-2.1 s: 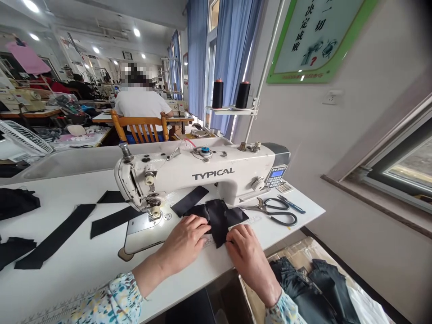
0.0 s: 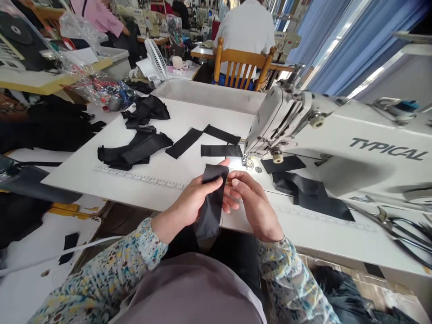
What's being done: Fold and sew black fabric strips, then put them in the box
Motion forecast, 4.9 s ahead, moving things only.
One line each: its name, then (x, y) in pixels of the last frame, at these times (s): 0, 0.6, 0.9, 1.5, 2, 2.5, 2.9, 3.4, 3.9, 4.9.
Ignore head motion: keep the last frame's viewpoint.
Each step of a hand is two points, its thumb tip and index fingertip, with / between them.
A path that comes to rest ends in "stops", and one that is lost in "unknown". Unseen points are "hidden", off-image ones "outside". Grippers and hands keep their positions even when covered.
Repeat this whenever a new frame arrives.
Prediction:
black fabric strip: (212, 202) (219, 170) (219, 183) (223, 185) (223, 189) (220, 190) (216, 199) (210, 126) (215, 185) (215, 176)
left hand: (227, 177)/(228, 162) (211, 176)/(216, 157) (219, 174)/(220, 157) (221, 175)/(224, 160) (221, 180)/(230, 175) (215, 198)/(221, 202) (213, 208)/(212, 212) (198, 125)/(202, 134) (205, 203)/(209, 211) (213, 196)/(222, 186)
right hand: (235, 178)/(230, 177) (228, 171)/(227, 177) (225, 179)/(225, 180) (232, 180)/(230, 177) (234, 183)/(226, 179) (235, 205)/(229, 207) (231, 208)/(227, 214) (224, 124)/(222, 134) (226, 206)/(222, 213) (228, 198)/(223, 195)

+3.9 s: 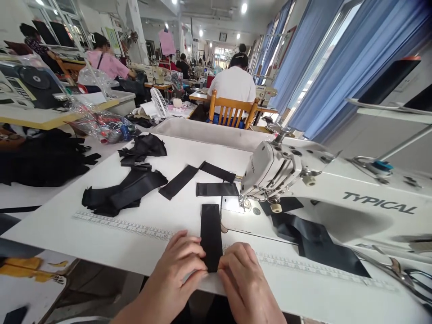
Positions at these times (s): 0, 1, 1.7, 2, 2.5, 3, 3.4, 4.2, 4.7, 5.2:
black fabric strip: (211, 237) (211, 227) (212, 225) (212, 225) (213, 225) (214, 225) (214, 226) (217, 238) stops
left hand: (200, 263)/(204, 276) (210, 254)/(219, 241) (212, 252)/(221, 249) (212, 252)/(223, 247) (213, 250)/(222, 251) (213, 250)/(218, 252) (213, 252)/(221, 250) (208, 264)/(212, 277) (208, 263)/(206, 275) (207, 263)/(204, 276)
right hand: (224, 268)/(220, 279) (227, 257)/(221, 253) (227, 254)/(221, 251) (228, 254)/(222, 253) (229, 255)/(222, 254) (229, 254)/(223, 259) (230, 254)/(224, 260) (231, 271)/(226, 282) (230, 269)/(231, 279) (231, 270)/(231, 282)

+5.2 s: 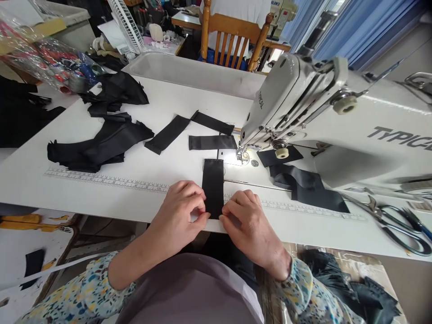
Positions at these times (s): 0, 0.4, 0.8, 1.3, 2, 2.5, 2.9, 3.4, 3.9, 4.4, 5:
black fabric strip: (213, 188) (214, 188) (215, 188) (214, 188) (214, 168) (199, 172) (191, 166) (196, 159) (196, 158) (196, 155) (199, 155)
left hand: (203, 210)/(200, 220) (203, 209)/(201, 220) (204, 210)/(215, 213) (199, 211)/(210, 224) (213, 210)/(206, 230) (213, 212)/(219, 228) (232, 178)/(238, 183) (236, 170)/(241, 174) (236, 168)/(238, 175) (237, 166)/(235, 176) (241, 163)/(238, 169)
right hand: (226, 214)/(227, 223) (226, 216)/(226, 223) (227, 215)/(225, 219) (229, 214)/(226, 215) (229, 214)/(222, 214) (233, 202)/(228, 201) (248, 192)/(236, 181) (250, 178)/(240, 174) (247, 174)/(236, 169) (246, 173)/(234, 167) (250, 167)/(238, 161)

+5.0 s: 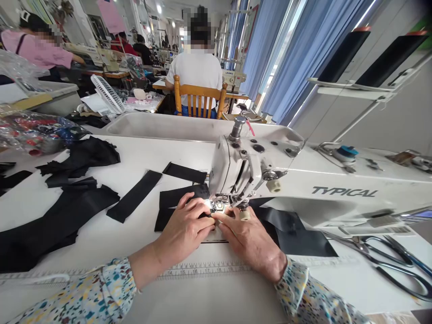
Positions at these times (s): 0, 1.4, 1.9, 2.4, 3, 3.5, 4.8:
left hand: (213, 220)/(212, 228) (213, 218)/(215, 223) (213, 219)/(215, 223) (213, 221)/(216, 225) (213, 225)/(217, 230) (208, 229)/(214, 233) (207, 225)/(213, 229)
right hand: (224, 223)/(212, 216) (223, 221)/(212, 211) (223, 222)/(212, 213) (222, 224)/(212, 213) (230, 231)/(217, 221) (228, 231)/(215, 225) (227, 229)/(215, 227)

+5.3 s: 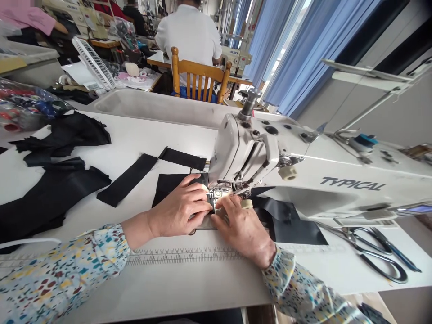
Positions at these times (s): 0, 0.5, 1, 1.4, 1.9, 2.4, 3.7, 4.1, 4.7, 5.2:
left hand: (207, 207)/(212, 214) (204, 207)/(208, 216) (209, 200)/(212, 207) (213, 200)/(211, 209) (208, 202)/(207, 211) (204, 205)/(204, 214) (199, 207)/(210, 217) (203, 207)/(215, 209) (202, 208)/(217, 208) (198, 206)/(215, 208)
right hand: (217, 213)/(217, 211) (218, 209)/(218, 215) (218, 208)/(220, 216) (218, 211)/(219, 214) (218, 208)/(219, 216) (215, 209)/(217, 217) (229, 223)/(210, 212) stops

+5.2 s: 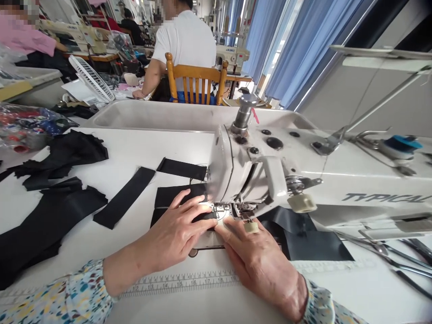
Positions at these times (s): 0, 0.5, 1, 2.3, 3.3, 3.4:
black fabric strip: (162, 215) (161, 214) (161, 212) (162, 208) (163, 198) (163, 199)
left hand: (199, 225)/(217, 225) (201, 221)/(217, 221) (205, 223)/(217, 221) (205, 221)/(216, 222) (204, 208)/(210, 209) (205, 209)/(209, 208)
right hand: (231, 242)/(214, 226) (228, 237)/(215, 224) (226, 234)/(215, 220) (227, 233)/(213, 219) (223, 240)/(213, 226) (222, 257)/(210, 243)

